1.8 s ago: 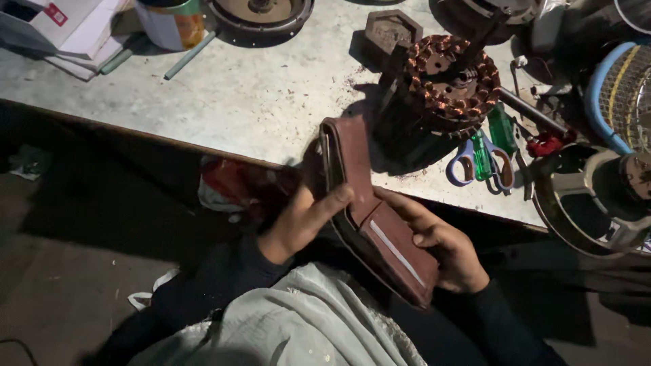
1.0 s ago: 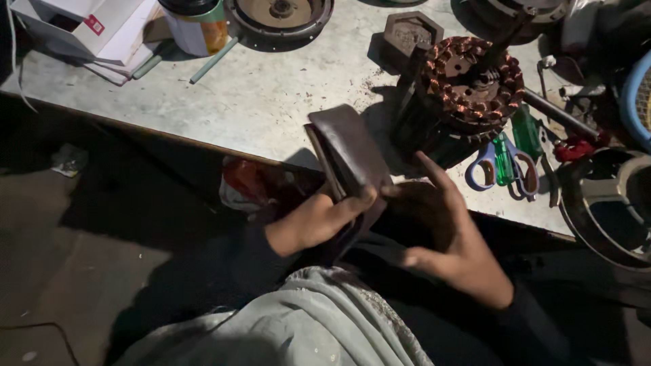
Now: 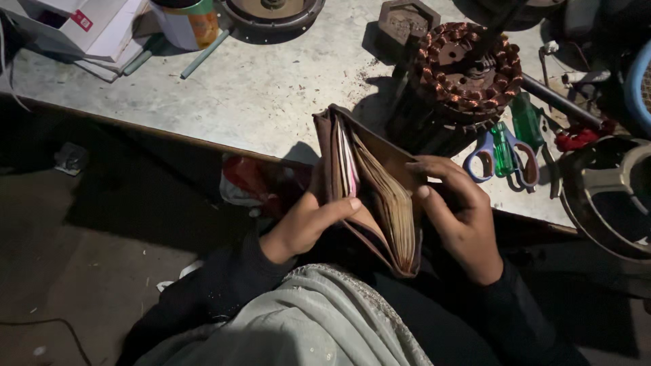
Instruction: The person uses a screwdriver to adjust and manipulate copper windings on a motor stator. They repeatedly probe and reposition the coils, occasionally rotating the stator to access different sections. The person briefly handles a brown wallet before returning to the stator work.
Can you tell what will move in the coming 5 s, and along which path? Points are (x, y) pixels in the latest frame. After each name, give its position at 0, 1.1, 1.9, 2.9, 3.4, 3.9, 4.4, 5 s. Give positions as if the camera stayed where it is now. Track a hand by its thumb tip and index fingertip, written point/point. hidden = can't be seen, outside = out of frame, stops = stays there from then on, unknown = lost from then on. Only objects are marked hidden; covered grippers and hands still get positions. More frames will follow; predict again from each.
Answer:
brown leather wallet: (371, 191) (375, 185) (326, 172) (149, 93) stops
green-handled screwdriver with yellow collar: (500, 145) (500, 145) (500, 145) (500, 145) (505, 158) (512, 145) (560, 174) (524, 172)
motor stator with copper windings: (458, 83) (458, 83) (458, 83) (458, 83) (465, 99) (454, 90) (455, 93) (453, 96)
left hand: (352, 203)/(358, 177) (341, 198)/(341, 146) (292, 174)/(290, 123) (346, 51)/outside (444, 102)/(464, 64) (423, 115)/(425, 104) (422, 132)/(457, 63) (440, 139)/(456, 48)
right hand: (420, 192)/(416, 170) (411, 208)/(416, 169) (419, 216)/(405, 170) (509, 196)/(527, 170) (508, 189)/(531, 173) (512, 176)/(533, 152) (579, 209)/(593, 182) (545, 226)/(559, 173)

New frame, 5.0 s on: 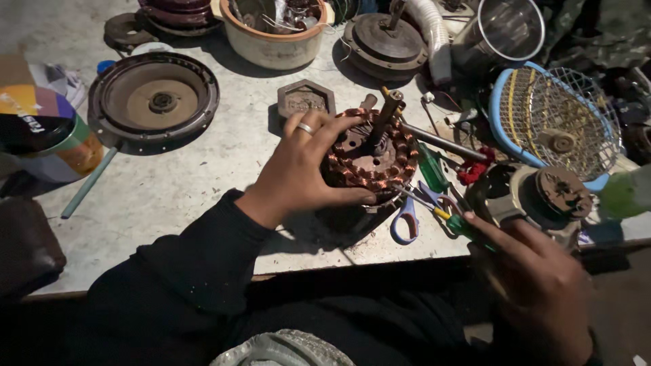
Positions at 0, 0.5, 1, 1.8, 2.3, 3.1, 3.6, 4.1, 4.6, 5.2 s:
green-handled screwdriver with yellow collar: (446, 217) (437, 209) (435, 207) (430, 217) (430, 220) (427, 212) (424, 202) (421, 202) (420, 210) (421, 216)
left hand: (369, 203)/(358, 118) (348, 193)/(337, 85) (345, 206)/(341, 104) (354, 216)/(340, 110) (353, 214)/(343, 107) (352, 216)/(343, 110) (353, 216)/(344, 110) (351, 216)/(344, 110) (352, 214)/(341, 113) (366, 217)/(332, 121)
right hand: (475, 259)/(472, 213) (473, 247)/(466, 210) (466, 251)/(456, 207) (444, 255)/(448, 209) (449, 263)/(450, 218) (452, 266)/(433, 217) (459, 255)/(442, 217) (451, 247)/(436, 209) (423, 240)/(424, 205) (443, 256)/(433, 219)

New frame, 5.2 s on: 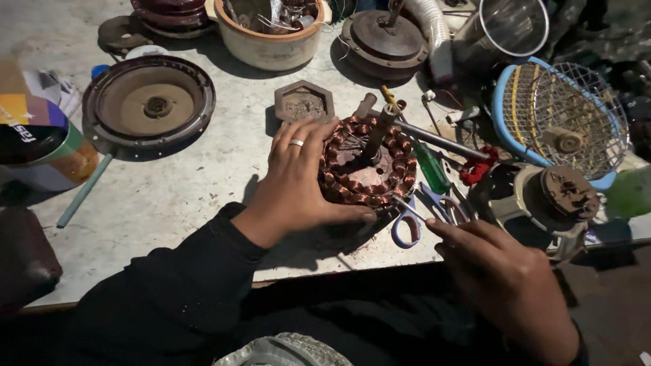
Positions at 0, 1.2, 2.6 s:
green-handled screwdriver with yellow collar: (421, 219) (414, 212) (401, 211)
left hand: (366, 219)/(330, 121) (369, 217)/(360, 135) (357, 214)/(368, 175)
right hand: (445, 258)/(433, 220) (443, 260)/(426, 215) (438, 256)/(411, 214)

